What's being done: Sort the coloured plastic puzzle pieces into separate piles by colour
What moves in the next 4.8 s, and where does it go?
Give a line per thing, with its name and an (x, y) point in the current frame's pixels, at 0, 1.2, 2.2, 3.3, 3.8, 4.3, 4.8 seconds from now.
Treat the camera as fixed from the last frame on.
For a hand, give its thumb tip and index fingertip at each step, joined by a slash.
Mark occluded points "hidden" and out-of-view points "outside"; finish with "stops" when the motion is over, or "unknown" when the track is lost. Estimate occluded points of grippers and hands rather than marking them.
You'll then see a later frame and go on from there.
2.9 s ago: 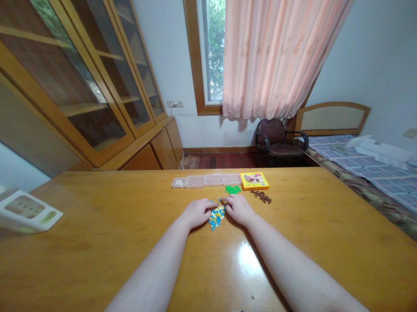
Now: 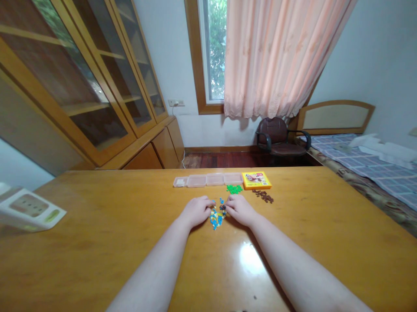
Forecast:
left hand: (208, 209)/(216, 207) (209, 214)/(218, 216) (212, 215)/(221, 213) (211, 213)/(219, 208) (203, 205)/(209, 204) (204, 214)/(209, 216) (208, 216)/(216, 218)

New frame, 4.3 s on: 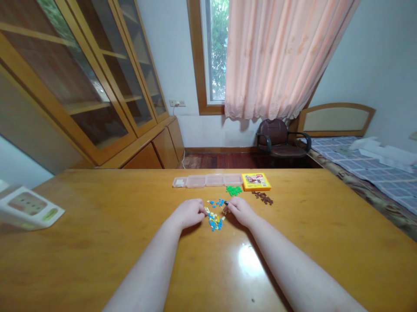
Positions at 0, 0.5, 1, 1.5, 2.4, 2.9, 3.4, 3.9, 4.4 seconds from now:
left hand: (203, 214)/(208, 217) (207, 217)/(215, 218) (206, 215)/(213, 217) (207, 216)/(215, 217) (209, 220)/(216, 223) (206, 217)/(210, 220) (208, 218)/(216, 220) (208, 218)/(216, 220) (210, 222)/(218, 224)
right hand: (227, 204)/(225, 212) (223, 206)/(228, 215) (220, 213)/(217, 212) (220, 213)/(222, 217) (219, 214)/(222, 219) (218, 216)/(217, 216) (219, 214)/(221, 217) (221, 213)/(226, 219) (222, 211)/(228, 219)

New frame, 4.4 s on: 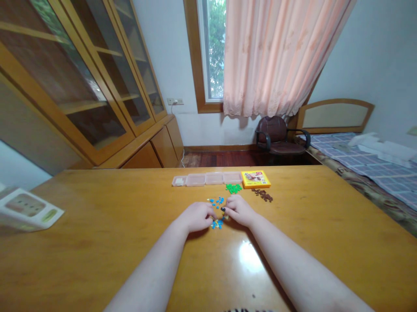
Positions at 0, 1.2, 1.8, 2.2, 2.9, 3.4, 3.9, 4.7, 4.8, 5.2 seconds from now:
yellow and cream plastic puzzle pieces: (218, 219) (216, 222) (215, 220) (214, 218) (210, 211) (210, 211) (208, 209) stops
left hand: (210, 220)/(218, 222) (210, 221)/(214, 225) (211, 225)/(220, 228) (208, 217)/(219, 214) (205, 214)/(209, 216) (205, 221)/(208, 224) (205, 223)/(210, 227) (205, 224)/(205, 225) (205, 225)/(205, 224) (210, 232)/(211, 229)
right hand: (222, 209)/(227, 217) (221, 210)/(227, 218) (222, 206)/(226, 215) (221, 214)/(229, 223) (220, 215)/(220, 219) (220, 218)/(222, 221) (219, 219)/(219, 220) (219, 215)/(218, 214) (220, 215)/(217, 214) (219, 221)/(218, 222)

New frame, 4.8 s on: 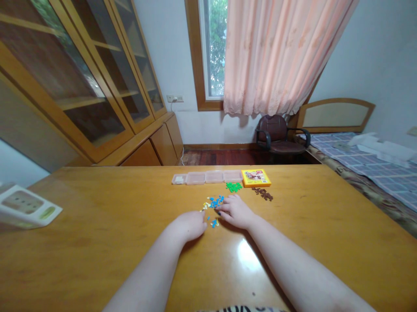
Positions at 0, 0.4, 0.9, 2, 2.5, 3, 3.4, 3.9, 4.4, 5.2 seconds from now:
yellow and cream plastic puzzle pieces: (207, 207) (205, 208) (205, 208) (205, 208) (205, 208) (206, 204) (206, 205) (222, 217) stops
left hand: (204, 224)/(204, 223) (210, 231)/(210, 228) (211, 237)/(210, 237) (213, 238)/(218, 223) (212, 234)/(213, 220) (204, 218)/(205, 201) (203, 219)/(206, 206) (203, 209)/(206, 199) (206, 212)/(209, 209) (209, 209)/(213, 207)
right hand: (219, 214)/(216, 213) (218, 220)/(217, 220) (218, 225)/(217, 226) (220, 210)/(226, 218) (220, 211)/(226, 219) (217, 233)/(211, 223) (216, 217)/(213, 205) (230, 194)/(227, 200) (223, 202)/(221, 207) (222, 204)/(222, 210)

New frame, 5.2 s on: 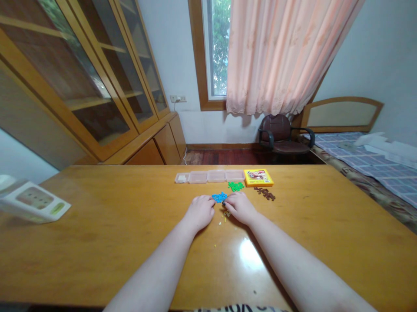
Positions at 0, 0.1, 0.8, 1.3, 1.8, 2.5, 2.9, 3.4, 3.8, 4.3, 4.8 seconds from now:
blue plastic puzzle pieces: (220, 198) (219, 197) (218, 193) (218, 191) (217, 191) stops
yellow and cream plastic puzzle pieces: (225, 215) (225, 215) (225, 215) (225, 215) (225, 215) (225, 215) (225, 215) (225, 215) (223, 211) (224, 200) (228, 208)
left hand: (211, 208)/(216, 206) (212, 209)/(218, 204) (213, 205)/(216, 195) (217, 206)/(222, 203) (211, 200)/(213, 193) (215, 203)/(221, 194) (214, 201)/(218, 193) (217, 202)/(222, 195) (219, 251)/(213, 212) (233, 215)/(239, 205) (226, 209)/(225, 196)
right hand: (224, 203)/(225, 209) (222, 207)/(221, 209) (222, 208)/(219, 199) (220, 207)/(218, 196) (222, 204)/(221, 196) (220, 206)/(218, 195) (221, 204)/(220, 194) (222, 203)/(218, 196) (237, 189)/(232, 189) stops

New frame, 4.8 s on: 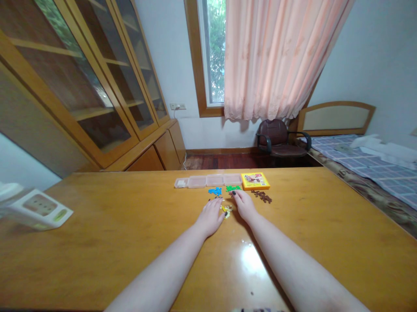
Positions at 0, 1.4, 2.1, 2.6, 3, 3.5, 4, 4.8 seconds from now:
left hand: (224, 213)/(223, 200) (204, 211)/(215, 208) (205, 215)/(216, 211) (201, 212)/(209, 201) (212, 219)/(221, 215) (208, 209)/(214, 203) (207, 211)/(213, 205) (206, 206)/(209, 200)
right hand: (234, 193)/(229, 194) (229, 203)/(224, 202) (227, 204)/(223, 206) (228, 197)/(231, 205) (226, 202)/(225, 210) (225, 202)/(223, 206) (228, 197)/(228, 204) (226, 200)/(226, 208)

